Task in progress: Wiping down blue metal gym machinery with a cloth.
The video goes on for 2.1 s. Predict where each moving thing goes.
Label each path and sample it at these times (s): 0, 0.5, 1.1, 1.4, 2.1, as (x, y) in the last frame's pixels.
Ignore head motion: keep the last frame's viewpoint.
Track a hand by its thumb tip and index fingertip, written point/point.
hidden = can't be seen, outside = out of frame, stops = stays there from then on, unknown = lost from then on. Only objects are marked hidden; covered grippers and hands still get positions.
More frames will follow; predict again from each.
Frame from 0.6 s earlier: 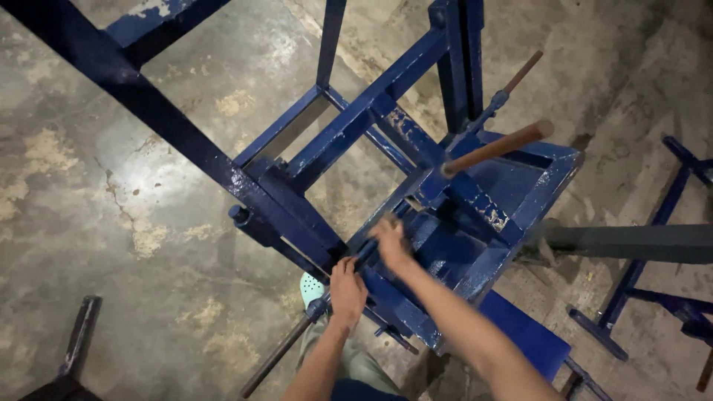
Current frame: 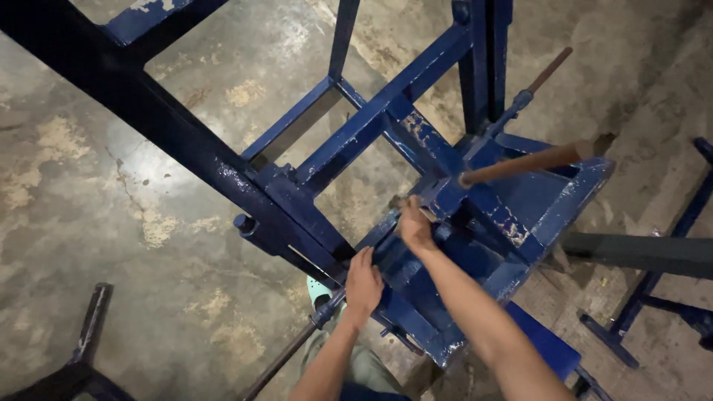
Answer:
brownish wiping cloth: (401, 204) (364, 231) (379, 217) (364, 228) (406, 314)
left hand: (374, 269)/(371, 249) (373, 271)/(372, 251) (377, 269)/(371, 250) (374, 273)/(370, 256) (374, 333)/(374, 309)
right hand: (403, 221)/(400, 207) (369, 239)/(368, 234) (376, 224)/(377, 222) (371, 235)/(371, 233) (414, 329)/(407, 320)

